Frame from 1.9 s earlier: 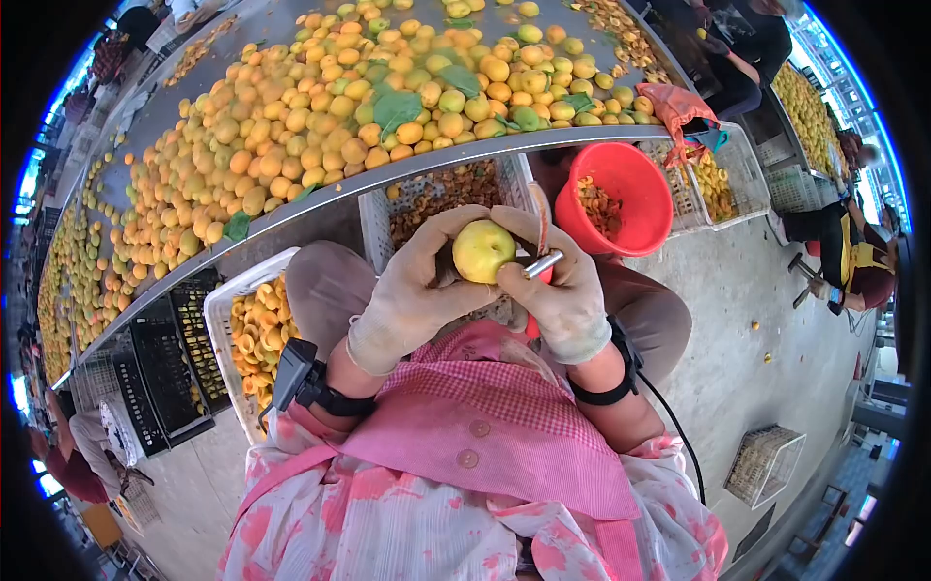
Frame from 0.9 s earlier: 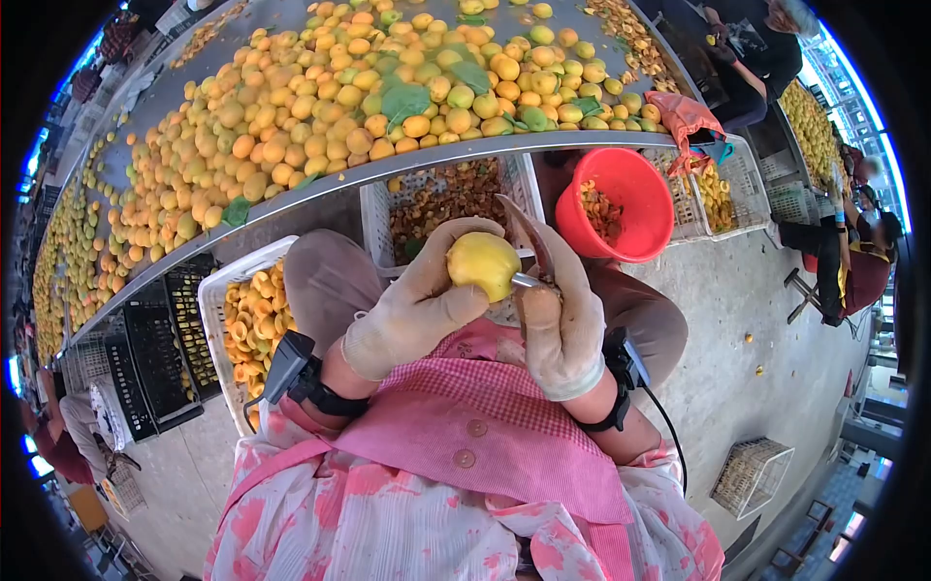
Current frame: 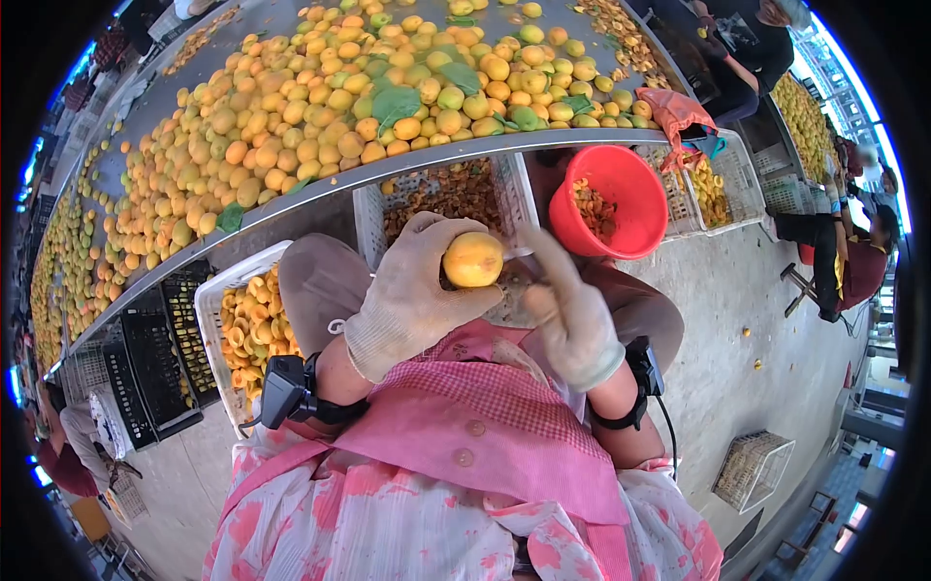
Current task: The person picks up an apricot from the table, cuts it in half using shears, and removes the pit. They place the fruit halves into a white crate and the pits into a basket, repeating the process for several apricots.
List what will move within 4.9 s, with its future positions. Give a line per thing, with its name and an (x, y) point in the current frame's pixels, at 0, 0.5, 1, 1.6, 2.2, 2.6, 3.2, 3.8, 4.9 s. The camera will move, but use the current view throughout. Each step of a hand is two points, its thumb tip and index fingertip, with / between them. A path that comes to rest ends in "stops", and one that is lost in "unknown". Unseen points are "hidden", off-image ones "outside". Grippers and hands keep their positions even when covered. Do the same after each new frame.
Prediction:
yellow apricot: (473, 260) (504, 258) (505, 263) (497, 250) (486, 240) (489, 246) (494, 265) (498, 281) (486, 242)
red-handled curved pitting knife: (538, 282) (627, 249) (621, 261) (563, 267) (546, 286) (548, 291) (549, 268) (561, 293) (538, 277)
left hand: (487, 298)/(484, 227) (511, 298)/(510, 229) (510, 298)/(509, 230) (482, 250)/(522, 225) (465, 255)/(506, 216) (467, 259)/(506, 221) (505, 297)/(516, 233) (513, 326)/(513, 238) (485, 264)/(504, 216)
right hand: (528, 287)/(538, 225) (614, 250)/(623, 213) (597, 268)/(609, 225) (562, 279)/(563, 218) (532, 299)/(553, 229) (532, 304)/(554, 234) (536, 282)/(548, 213) (542, 311)/(546, 222) (526, 294)/(547, 224)

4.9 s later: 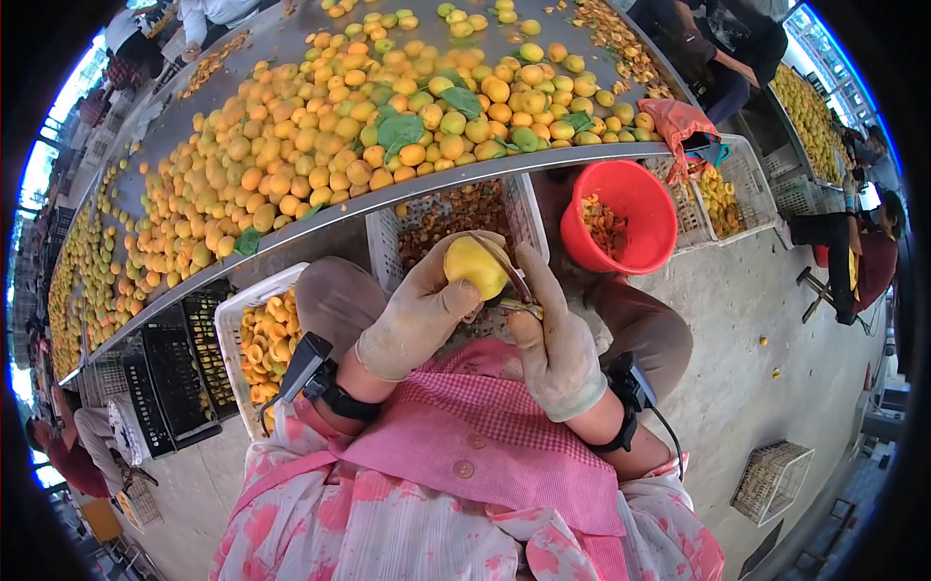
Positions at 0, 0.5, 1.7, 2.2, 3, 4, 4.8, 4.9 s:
yellow apricot: (476, 267) (486, 279) (486, 270) (481, 276) (470, 279) (465, 286) (454, 277) (450, 278)
red-handled curved pitting knife: (527, 299) (521, 308) (523, 305) (525, 311) (526, 316) (512, 313) (496, 312) (490, 310)
left hand: (471, 289)/(495, 241) (498, 311)/(503, 255) (490, 301)/(496, 247) (471, 311)/(491, 254) (476, 317)/(465, 229) (490, 320)/(460, 237) (484, 312)/(466, 263) (477, 306)/(461, 268)
right hand: (514, 316)/(535, 247) (497, 318)/(530, 242) (490, 314)/(526, 232) (488, 326)/(517, 237) (487, 331)/(509, 248) (480, 331)/(502, 249) (467, 321)/(496, 245) (464, 324)/(487, 248)

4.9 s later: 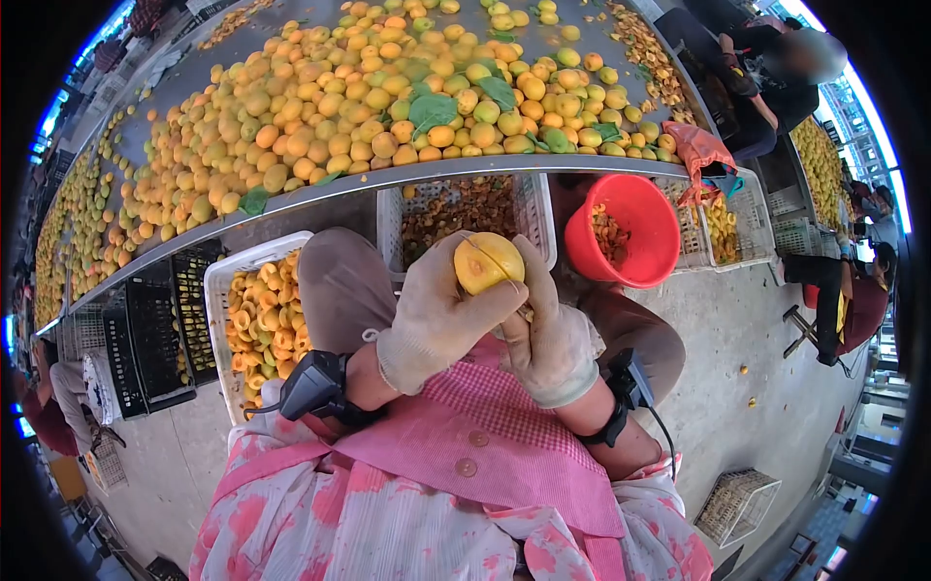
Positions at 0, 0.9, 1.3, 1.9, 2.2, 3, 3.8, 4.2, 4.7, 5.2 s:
yellow apricot: (489, 264) (483, 307) (478, 328) (490, 273) (494, 272) (483, 270) (482, 273) (461, 259) (466, 262) (451, 272)
red-handled curved pitting knife: (524, 302) (496, 320) (495, 345) (512, 311) (521, 314) (511, 319) (510, 315) (495, 289) (504, 292) (642, 267)
left hand: (515, 296)/(498, 256) (491, 329)/(489, 283) (502, 353)/(490, 308) (490, 295)/(501, 257) (499, 304)/(497, 238) (491, 311)/(473, 236) (492, 310)/(474, 242) (473, 270)/(473, 237) (479, 280)/(481, 243) (444, 282)/(469, 238)
right hand: (495, 313)/(528, 240) (484, 360)/(463, 277) (490, 378)/(458, 286) (476, 323)/(505, 239) (484, 314)/(516, 231) (475, 322)/(492, 239) (471, 327)/(478, 258) (478, 310)/(492, 250) (490, 309)/(497, 249) (596, 237)/(589, 253)

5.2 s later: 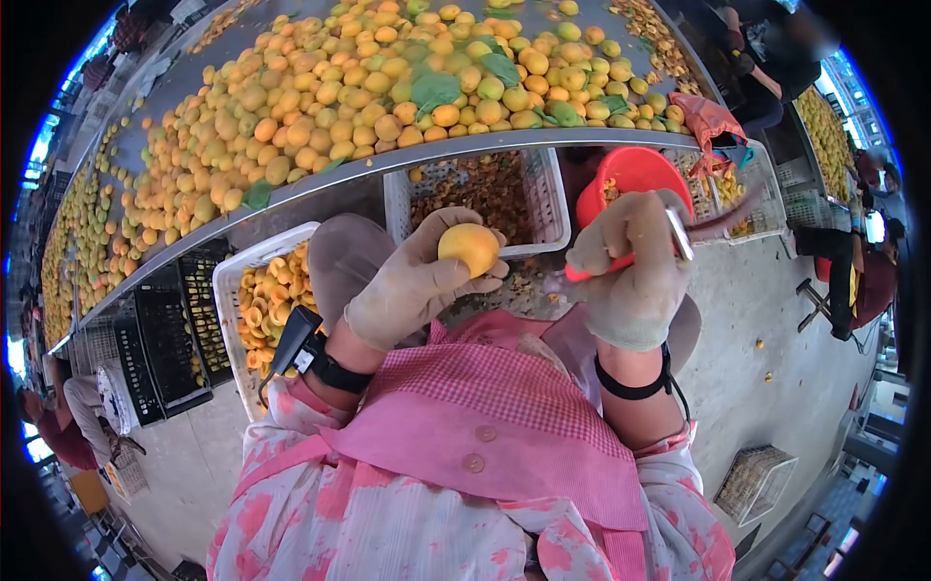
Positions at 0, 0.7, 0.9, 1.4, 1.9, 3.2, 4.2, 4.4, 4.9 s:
yellow apricot: (468, 250) (497, 270) (497, 270) (492, 282) (489, 287) hidden (482, 230) (485, 236) (473, 248)
red-handled curved pitting knife: (669, 237) (717, 263) (710, 265) (699, 209) (674, 211) (499, 295) (571, 226) (546, 229) (529, 235)
left hand: (462, 261)/(484, 215) (490, 309)/(523, 231) (503, 313)/(531, 231) (505, 311)/(530, 250) (504, 278)/(511, 243) (548, 291)/(566, 241) (509, 284)/(495, 180) (516, 289)/(507, 179) (503, 273)/(491, 201)
right hand: (621, 207)/(613, 223) (720, 269)/(669, 228) (681, 259)/(646, 256) (680, 154)/(643, 213) (613, 168)/(606, 223) (447, 280)/(504, 291) (526, 210)/(495, 188) (505, 233)/(477, 215) (501, 222)/(481, 227)

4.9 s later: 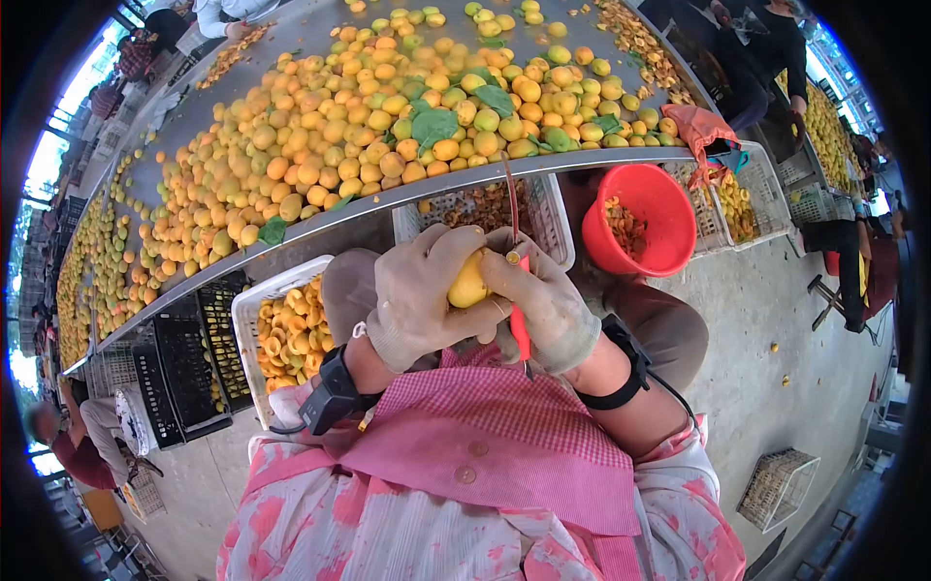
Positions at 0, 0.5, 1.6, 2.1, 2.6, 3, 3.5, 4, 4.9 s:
yellow apricot: (468, 279) (473, 272) (443, 266) (393, 286) (328, 297) (332, 295) (413, 244) (449, 212) (441, 214)
red-handled curved pitting knife: (518, 264) (524, 264) (480, 266) (419, 278) (345, 285) (355, 276) (457, 243) (484, 228) (472, 223)
left hand: (498, 300)/(482, 235) (490, 285)/(488, 239) (257, 306)/(259, 289) (266, 352)/(264, 355) (277, 366)/(276, 366) (254, 332)/(255, 326) (395, 261)/(408, 237) (441, 222)/(444, 214) (435, 221)/(424, 225)
right hand: (489, 254)/(475, 259) (499, 256)/(486, 256) (456, 267)/(435, 240) (397, 285)/(385, 261) (325, 296)/(325, 274) (330, 294)/(335, 277) (420, 261)/(426, 228) (455, 233)/(463, 199) (449, 233)/(464, 214)

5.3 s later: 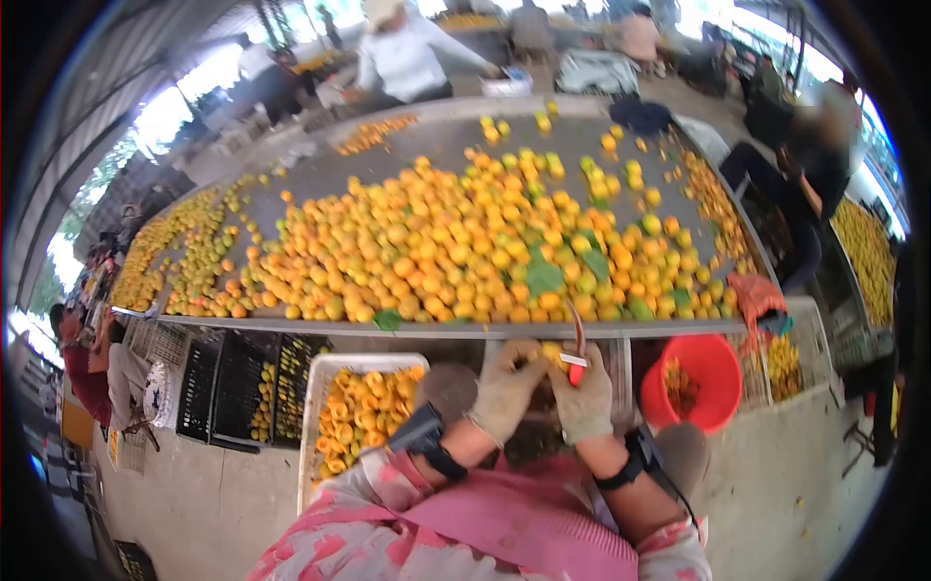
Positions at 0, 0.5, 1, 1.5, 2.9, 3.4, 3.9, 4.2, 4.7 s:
yellow apricot: (554, 354) (579, 362) (535, 374) (545, 371) (554, 373) (552, 375) (563, 379) (561, 369) (510, 380)
red-handled curved pitting knife: (577, 365) (609, 370) (567, 372) (577, 383) (595, 370) (588, 373) (588, 374) stops
left hand: (541, 361)/(539, 352) (488, 365)/(491, 358) (400, 391)/(399, 377) (539, 385)/(533, 360) (556, 391)/(549, 357) (552, 393)/(549, 358) (556, 394)/(556, 364) (549, 375)/(554, 354) (499, 379)/(511, 365)
right hand: (550, 362)/(566, 350) (586, 367)/(584, 363) (546, 378)/(545, 357) (550, 390)/(557, 369) (566, 376)/(575, 365) (564, 370)/(564, 368) (575, 383)/(568, 362) (580, 384)/(574, 362) (574, 385)/(573, 370)

